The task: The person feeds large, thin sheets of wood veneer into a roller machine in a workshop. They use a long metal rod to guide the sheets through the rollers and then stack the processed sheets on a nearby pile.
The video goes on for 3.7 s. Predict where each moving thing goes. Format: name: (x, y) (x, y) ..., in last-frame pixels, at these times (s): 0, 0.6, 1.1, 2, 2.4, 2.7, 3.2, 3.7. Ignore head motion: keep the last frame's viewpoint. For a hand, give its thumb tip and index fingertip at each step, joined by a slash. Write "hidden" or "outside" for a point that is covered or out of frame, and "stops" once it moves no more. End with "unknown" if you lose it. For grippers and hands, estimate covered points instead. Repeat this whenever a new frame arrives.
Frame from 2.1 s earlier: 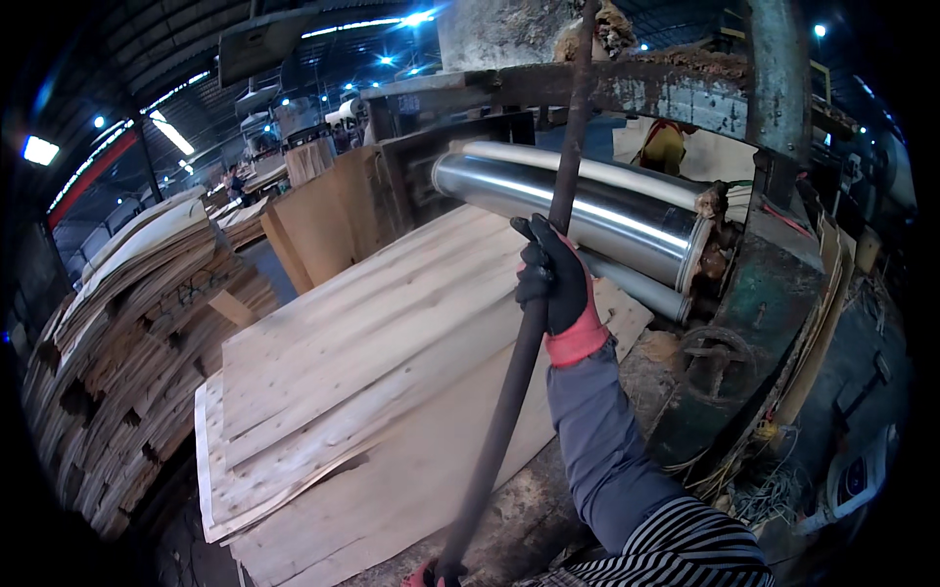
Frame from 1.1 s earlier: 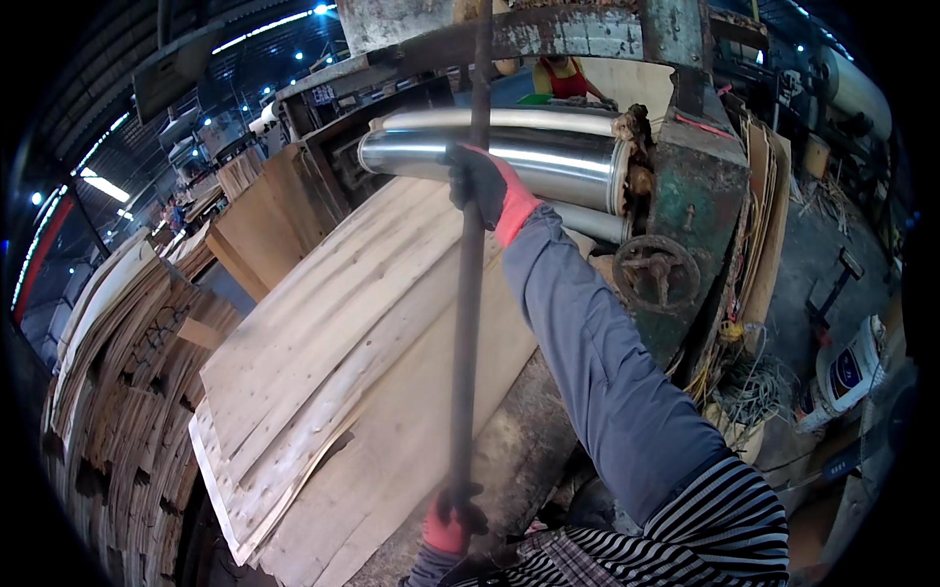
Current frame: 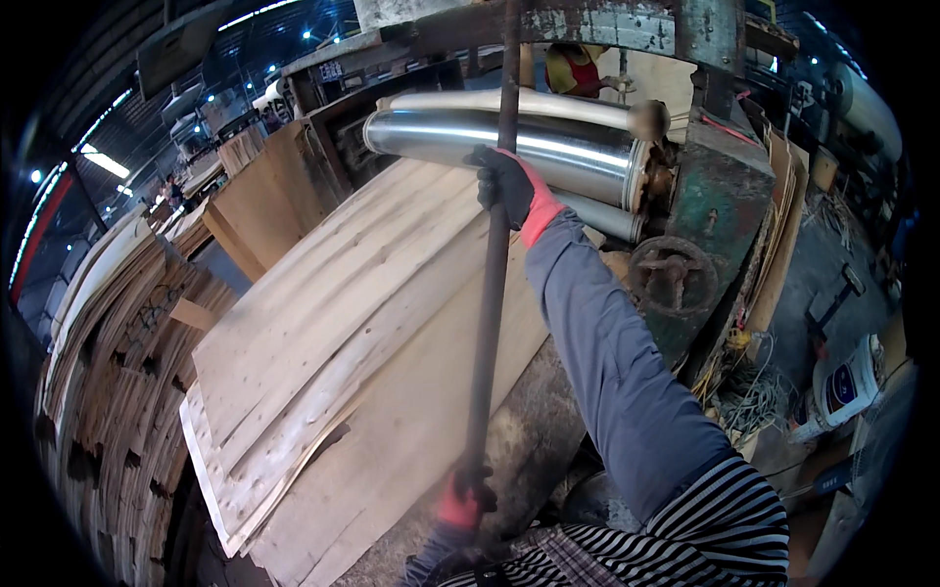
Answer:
long metal rod: (498, 235) (500, 236) (502, 235) (498, 245) (493, 216) (508, 179) (502, 167) (452, 170)
left hand: (475, 480)/(483, 471) (478, 481)/(483, 472) (480, 486)/(486, 475) (476, 502)/(478, 494) (462, 526)/(466, 515) (463, 519)/(468, 505) (453, 470)/(446, 460) (409, 444)/(386, 427)
right hand: (484, 150)/(477, 160) (484, 151)/(475, 161) (485, 152)/(476, 164) (479, 165)/(471, 177) (469, 193)/(455, 202) (500, 147)/(467, 145) (499, 89)/(502, 104) (471, 93)/(463, 100)

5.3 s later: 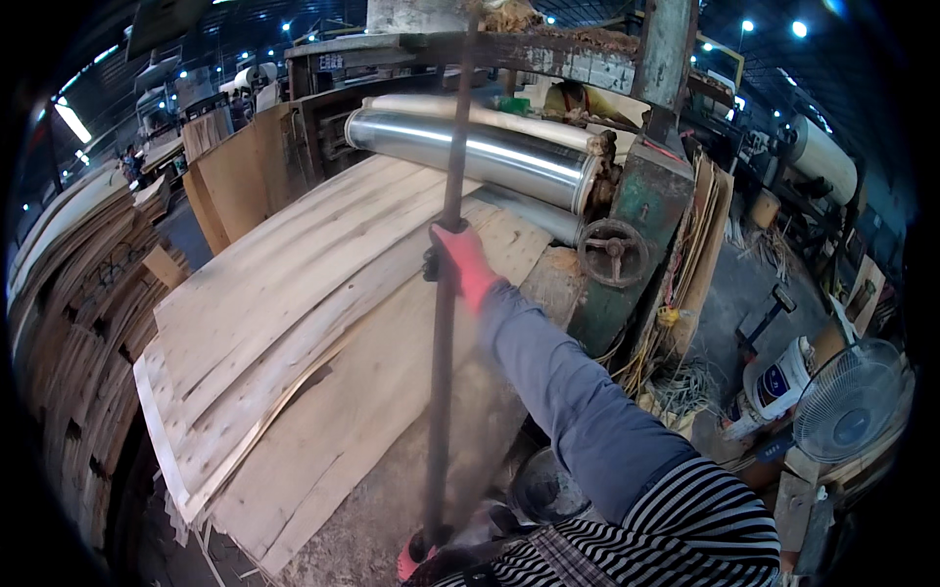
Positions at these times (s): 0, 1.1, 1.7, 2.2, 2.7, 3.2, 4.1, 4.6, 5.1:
long metal rod: (448, 242) (500, 323) (525, 330) stops
large split veneer sheet: (301, 264) (301, 264) (301, 264) (301, 264) (301, 264) (318, 318) (319, 294) (329, 293) (332, 290)
left hand: (441, 543)/(420, 534) (417, 531)/(393, 501) outside (178, 564)/(161, 539) (140, 450)/(134, 426) (166, 383)/(169, 360) (169, 374)/(177, 353) (182, 384)/(194, 366) (170, 371)/(184, 351)
right hand: (435, 224)/(443, 231) (510, 320)/(533, 290) (307, 582)/(291, 548) (222, 533)/(208, 504) (136, 416)/(141, 402) (182, 359)/(182, 359) (186, 341)/(191, 342) (205, 343)/(210, 343) (211, 338)/(210, 337)

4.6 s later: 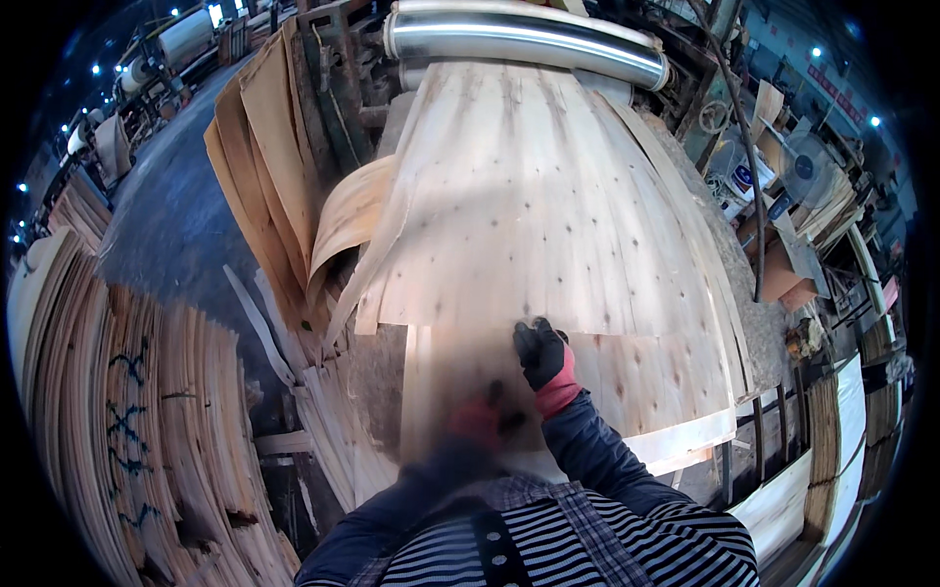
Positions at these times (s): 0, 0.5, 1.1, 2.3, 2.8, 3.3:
large split veneer sheet: (507, 205) (510, 201) (514, 187) (555, 181) (521, 193) (486, 196)
left hand: (518, 421)/(499, 387) (523, 417)/(503, 376) (524, 418)/(505, 371) (526, 419)/(512, 373) (519, 420)/(505, 375) (514, 422)/(500, 379)
right hand: (545, 324)/(536, 322) (557, 305)/(548, 309) (556, 285)/(547, 288) (644, 264)/(639, 266) (546, 276)/(543, 280) (478, 313)/(476, 298)

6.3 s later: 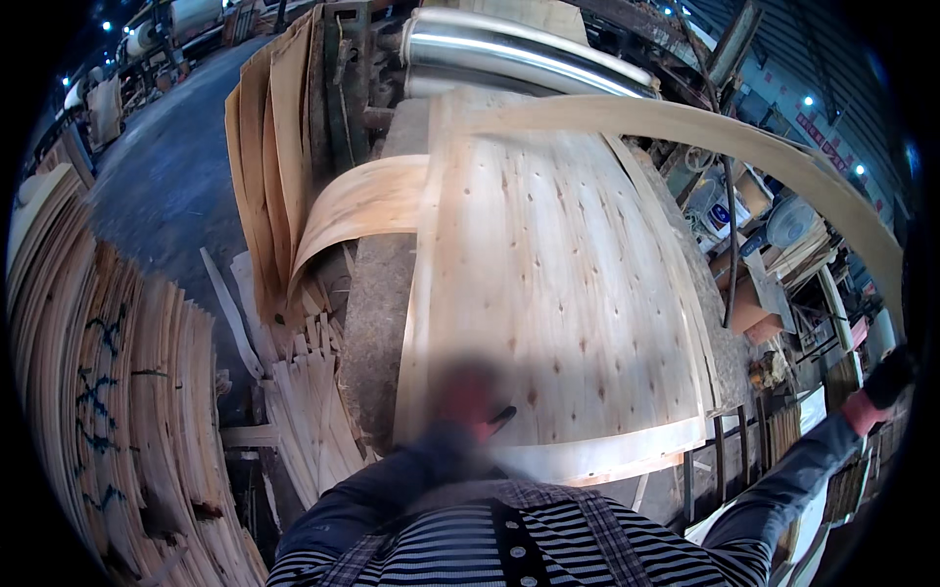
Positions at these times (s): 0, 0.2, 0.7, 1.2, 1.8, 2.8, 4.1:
narrow veneer strip: (720, 132) (687, 192) (654, 158) (565, 282) (693, 81) (565, 191) (575, 165)
left hand: (513, 417)/(501, 374) (510, 417)/(496, 376) (511, 412)/(498, 368) (508, 414)/(493, 376) (511, 412)/(496, 377) (504, 417)/(489, 385) (495, 425)/(482, 386)

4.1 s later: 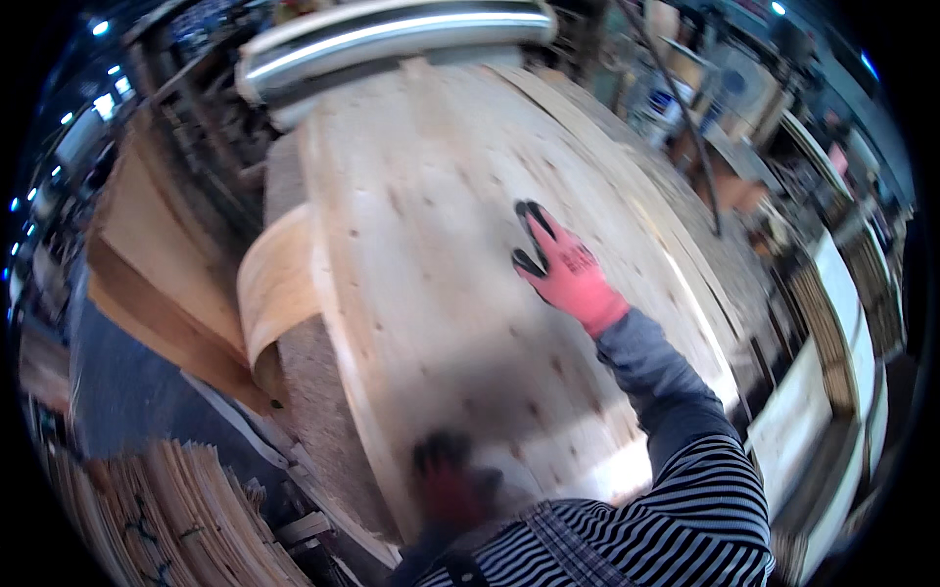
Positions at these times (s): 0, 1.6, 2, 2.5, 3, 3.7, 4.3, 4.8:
wide cracked veneer strip: (632, 183) (677, 175) (640, 144) (677, 130) (647, 195) (547, 152) (552, 85) hidden
left hand: (493, 481)/(463, 447) (445, 491)/(420, 459) (456, 490)/(439, 453) (452, 485)/(425, 456) (476, 475)/(449, 442) (468, 477)/(441, 445) (468, 475)/(441, 446) (426, 475)/(382, 463)
right hand: (526, 264)/(536, 214) (718, 259)/(715, 266) (687, 218)/(688, 223) (696, 172)/(692, 175) (584, 304)/(574, 316) (490, 235)/(488, 236) (594, 474)/(575, 420) (600, 449)/(602, 400)

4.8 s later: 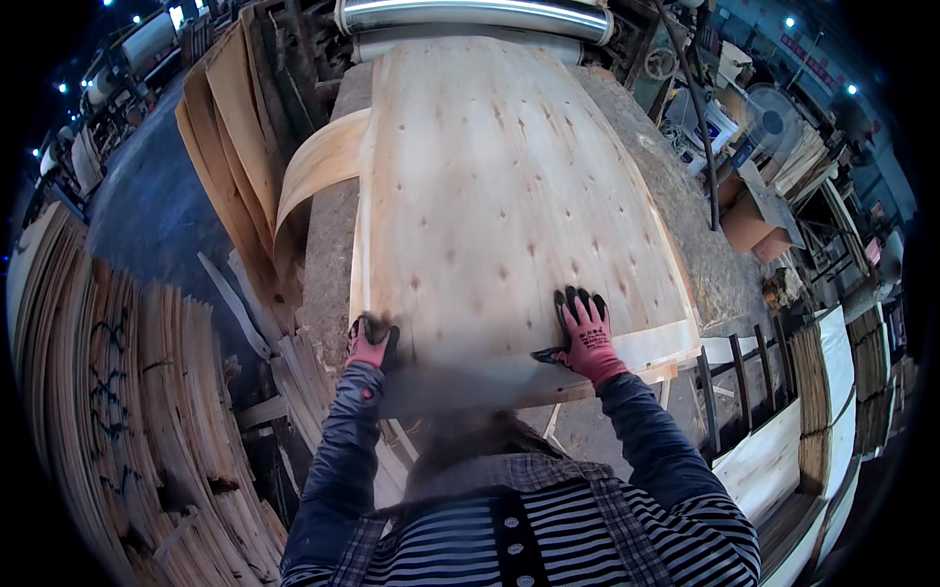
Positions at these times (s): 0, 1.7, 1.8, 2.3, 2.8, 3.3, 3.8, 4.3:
large knotty veneer sheet: (499, 198) (504, 67) (504, 67) hidden hidden hidden hidden hidden
large pale veneer sheet: hidden (526, 170) (526, 170) (455, 255) (439, 325) (535, 144) (536, 86) (536, 86)
large pale veneer sheet: hidden hidden hidden hidden hidden (486, 342) (486, 342) (506, 213)
left hand: (394, 332)/(359, 319) (391, 243)/(372, 207) (378, 341)/(340, 311) (362, 367)/(357, 338) (319, 368)/(309, 291) (353, 370)/(338, 350) (360, 378)/(348, 356) (360, 275)/(376, 220)
right hand: (555, 357)/(566, 305) (581, 187)/(586, 159) (570, 258)/(574, 215) (537, 415)/(546, 358) (666, 406)/(666, 369) (538, 290)/(529, 262) (500, 202)/(506, 167) (621, 345)/(629, 303)

